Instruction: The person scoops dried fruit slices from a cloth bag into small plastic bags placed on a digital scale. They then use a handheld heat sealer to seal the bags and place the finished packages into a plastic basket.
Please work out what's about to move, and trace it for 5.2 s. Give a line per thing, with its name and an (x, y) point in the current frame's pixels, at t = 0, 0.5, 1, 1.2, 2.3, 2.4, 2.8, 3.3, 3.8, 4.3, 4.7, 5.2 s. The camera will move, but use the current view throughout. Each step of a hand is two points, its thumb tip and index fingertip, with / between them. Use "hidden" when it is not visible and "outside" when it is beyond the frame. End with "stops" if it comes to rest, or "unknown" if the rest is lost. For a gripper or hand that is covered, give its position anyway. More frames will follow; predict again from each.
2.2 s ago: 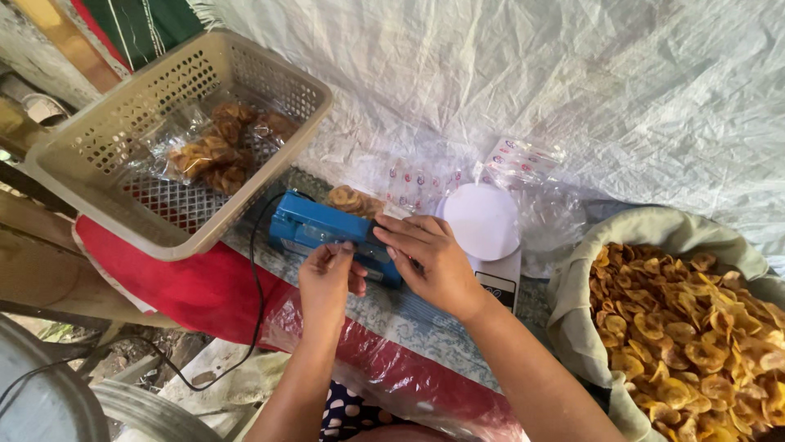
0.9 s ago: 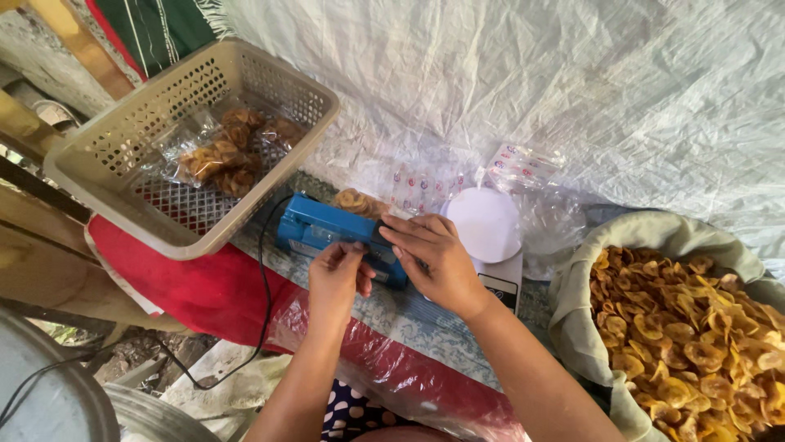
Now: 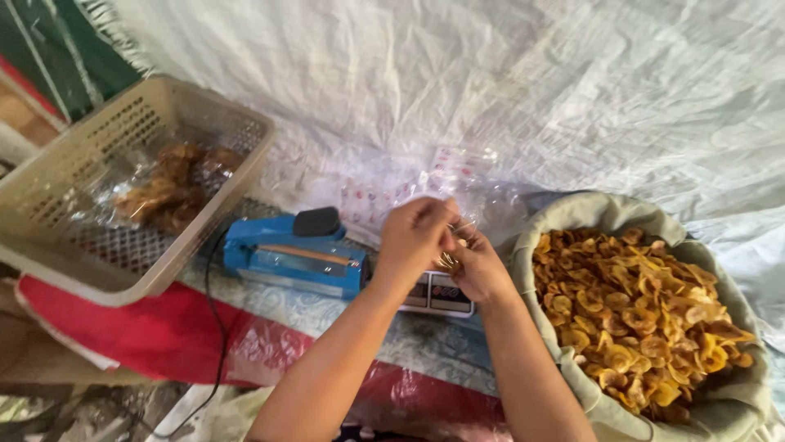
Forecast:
blue heat sealer: (294, 258) (294, 258) (294, 258) (294, 258) (307, 248) (302, 240) (297, 225) (301, 221) stops
small packet of dried fruit slices: (449, 249) (443, 246) (443, 249) (447, 235) (207, 157) stops
left hand: (453, 206)/(454, 220) (440, 233)/(443, 218) (438, 230)/(439, 213) (437, 200)/(442, 201) (295, 306)/(283, 290) (291, 297)/(294, 280) (282, 245)/(311, 224) (283, 231)/(319, 212) (282, 232)/(318, 213) (281, 231)/(321, 210) (280, 232)/(321, 212) (285, 238)/(319, 220)
right hand: (444, 242)/(442, 228) (459, 237)/(447, 225) (455, 242)/(444, 227) (462, 242)/(441, 223) (355, 289)/(375, 233) (349, 281)/(375, 221) (334, 279)/(363, 204) (369, 248)/(366, 218) (366, 244)/(363, 226) (364, 247)/(359, 225) (364, 248)/(360, 229) (357, 265)/(375, 209)

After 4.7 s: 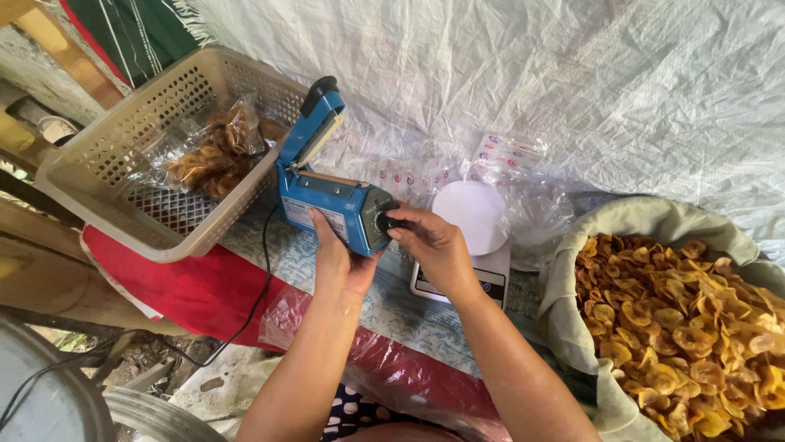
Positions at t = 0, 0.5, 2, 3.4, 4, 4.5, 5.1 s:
blue heat sealer: (332, 204) (333, 206) (326, 233) stops
small clear plastic bag: hidden (540, 204) (538, 210) (555, 208) (616, 259) (593, 266) (583, 266)
dried fruit slice: hidden hidden hidden hidden hidden (663, 310) (589, 246)
left hand: (309, 211)/(352, 194) (314, 218)/(349, 202) (491, 194)/(491, 176) (523, 190)/(492, 152) (590, 246)/(613, 242) (574, 252)/(604, 231) (572, 257)/(599, 217)
right hand: (393, 237)/(390, 216) (383, 253)/(408, 197) (516, 253)/(531, 228) (586, 198)/(583, 188) (636, 267)/(641, 254) (677, 308)/(673, 298) (597, 244)/(598, 232)

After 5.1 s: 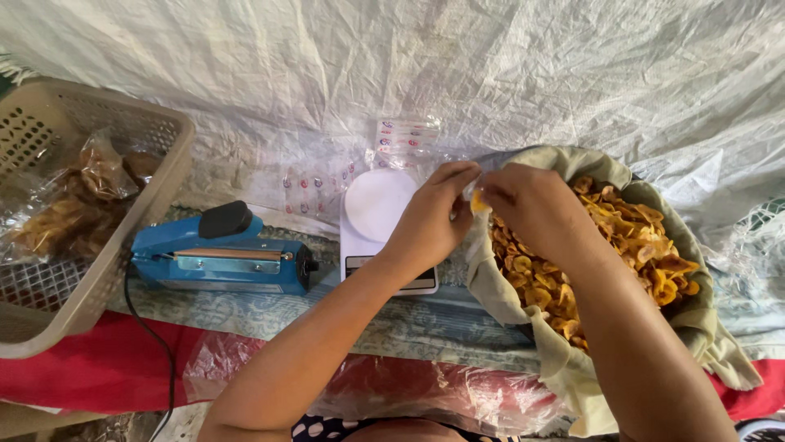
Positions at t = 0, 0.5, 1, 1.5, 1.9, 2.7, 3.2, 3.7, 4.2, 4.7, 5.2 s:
small clear plastic bag: (473, 221) (483, 220) (479, 223) (474, 220) (477, 225) (502, 223) (498, 230) (527, 212) (554, 217) (548, 212) (477, 173)
large dried fruit slice: hidden hidden hidden hidden hidden hidden (548, 229) (538, 199) (561, 212) (554, 204) (499, 158)
left hand: (466, 214)/(478, 172) (479, 212)/(498, 187) (482, 207)/(489, 189) (461, 208)/(472, 181) (473, 203)/(475, 192) (480, 218)/(492, 197) (481, 224)/(490, 208) (546, 217)/(520, 208) (575, 240)/(553, 204) (555, 220)/(549, 180) (462, 162)/(474, 143)
right hand: (483, 196)/(481, 186) (512, 195)/(512, 191) (580, 253)/(583, 242) (488, 201)/(488, 190) (482, 222)/(480, 213) (568, 264)/(566, 259) (569, 229)/(558, 219) (557, 195)/(549, 186) (583, 226)/(571, 205) (586, 203)/(572, 201) (522, 162)/(521, 152)

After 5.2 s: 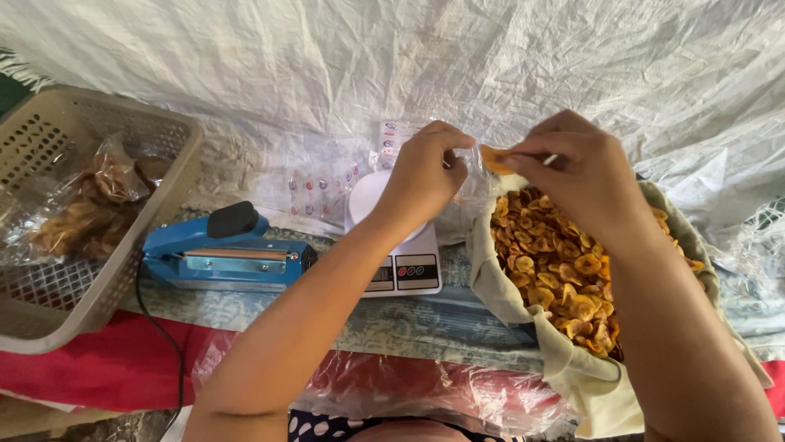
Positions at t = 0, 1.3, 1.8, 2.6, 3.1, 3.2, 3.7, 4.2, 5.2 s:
small clear plastic bag: (473, 174) (448, 190) (445, 182) (457, 196) (462, 197) (459, 200) (457, 196) (457, 199) (452, 200)
dried fruit slice: hidden hidden hidden hidden (481, 180) (466, 186) hidden hidden hidden
left hand: (459, 164)/(471, 144) (446, 189)/(450, 159) (436, 186)/(443, 155) (451, 200)/(455, 166) (462, 211)/(460, 173) (460, 206)/(458, 170) (444, 203)/(448, 171) (447, 206)/(452, 172) (440, 205)/(443, 173)
right hand: (516, 162)/(516, 153) (457, 178)/(455, 177) (546, 277)/(551, 269) (527, 258)/(532, 251) (486, 190)/(490, 189) (467, 195)/(471, 190) (588, 231)/(603, 212) (625, 235)/(623, 227) (541, 298)/(544, 283)

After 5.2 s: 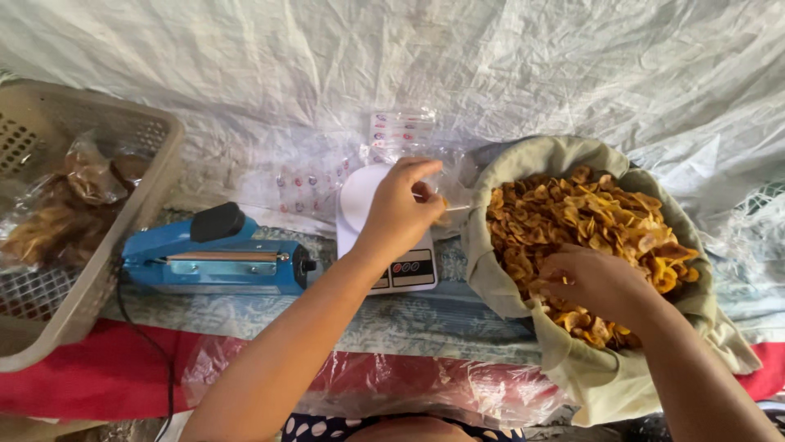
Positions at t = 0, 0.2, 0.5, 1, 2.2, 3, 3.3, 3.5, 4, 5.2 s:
small clear plastic bag: (450, 194) (459, 200) (467, 207) (456, 198) (453, 196) (438, 203) (445, 193) (445, 186) (451, 196) (463, 206)
left hand: (437, 199)/(441, 166) (451, 210)/(453, 175) (464, 217)/(466, 182) (449, 205)/(449, 173) (445, 205)/(446, 170) (428, 206)/(433, 173) (430, 190)/(434, 169) (431, 191)/(437, 163) (442, 200)/(448, 169) (453, 214)/(455, 183)
right hand: (541, 290)/(543, 275) (544, 267)/(549, 261) (497, 203)/(497, 194) (528, 246)/(524, 236) (522, 231)/(519, 227) (449, 200)/(454, 197) (480, 180)/(468, 172) (507, 243)/(506, 237) (523, 212)/(510, 206) (500, 200)/(499, 190)

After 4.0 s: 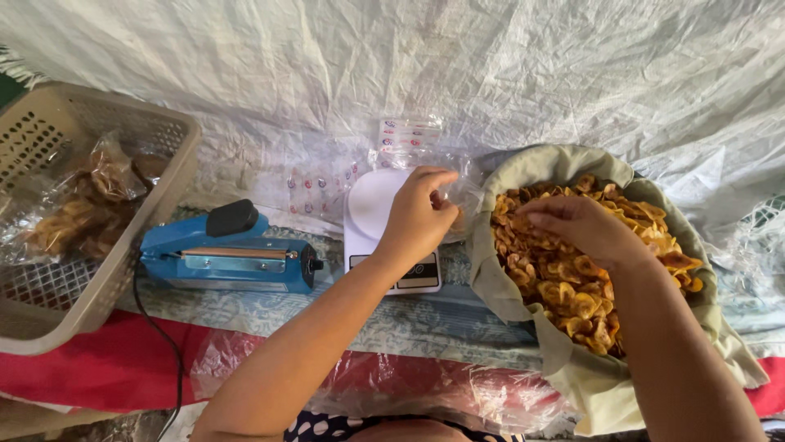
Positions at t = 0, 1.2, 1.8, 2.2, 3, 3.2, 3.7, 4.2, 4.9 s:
left hand: (450, 205)/(455, 176) (460, 219)/(463, 189) (450, 209)/(455, 179) (460, 216)/(462, 184) (447, 210)/(452, 179) (456, 216)/(459, 182) (445, 200)/(446, 171) (453, 207)/(455, 176) (451, 209)/(454, 178)
right hand: (528, 218)/(515, 213) (506, 206)/(505, 197) (528, 279)/(517, 269) (494, 198)/(488, 181) (539, 257)/(534, 249) (530, 213)/(526, 201) (531, 255)/(529, 247) (527, 219)/(531, 210) (569, 247)/(562, 238)

